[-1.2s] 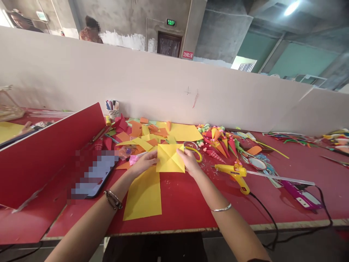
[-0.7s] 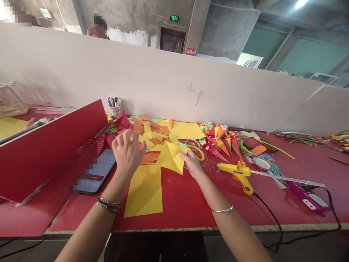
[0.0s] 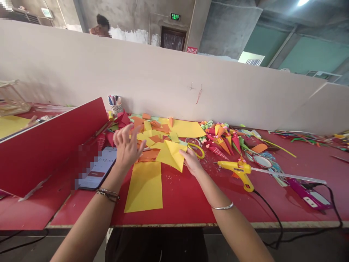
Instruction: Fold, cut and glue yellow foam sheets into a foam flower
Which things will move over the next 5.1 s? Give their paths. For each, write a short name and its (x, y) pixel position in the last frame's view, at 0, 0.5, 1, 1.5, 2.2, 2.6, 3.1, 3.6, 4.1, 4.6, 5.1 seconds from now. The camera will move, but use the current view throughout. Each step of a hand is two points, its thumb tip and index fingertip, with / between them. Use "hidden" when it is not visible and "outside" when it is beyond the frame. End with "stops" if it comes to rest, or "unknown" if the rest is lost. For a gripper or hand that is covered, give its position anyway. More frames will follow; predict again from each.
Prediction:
creased yellow square sheet: (172, 155) (171, 152) (167, 147) (169, 145) (168, 143) (168, 145) (168, 148) (169, 149) (168, 151) (170, 150) (168, 148)
left hand: (146, 141)/(140, 128) (160, 156)/(164, 153) (160, 149)/(157, 146) (163, 149)/(156, 137) (167, 150)/(165, 155) (169, 153)/(167, 158) (169, 156)/(168, 157) (169, 157)/(168, 159) (166, 155)/(168, 153) (163, 148)/(167, 150) (170, 155)/(166, 158)
right hand: (179, 151)/(178, 146) (180, 150)/(179, 142) (177, 151)/(177, 154) (175, 152)/(173, 150) (175, 151)/(175, 151) (173, 153)/(173, 154) (170, 156)/(168, 152) (171, 154)/(168, 154) (169, 156)/(167, 153) (171, 154)/(171, 149) (173, 153)/(173, 153)

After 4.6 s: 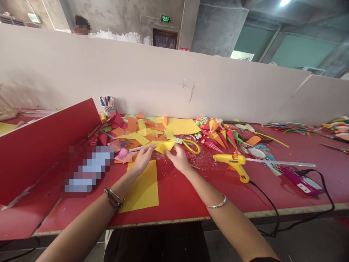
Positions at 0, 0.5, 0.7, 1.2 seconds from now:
left hand: (156, 145)/(161, 147) (164, 152)/(160, 156) (166, 155)/(164, 156) (166, 155)/(164, 160)
right hand: (166, 151)/(165, 145) (167, 149)/(167, 150) (166, 150)/(166, 151) (166, 149)/(169, 152)

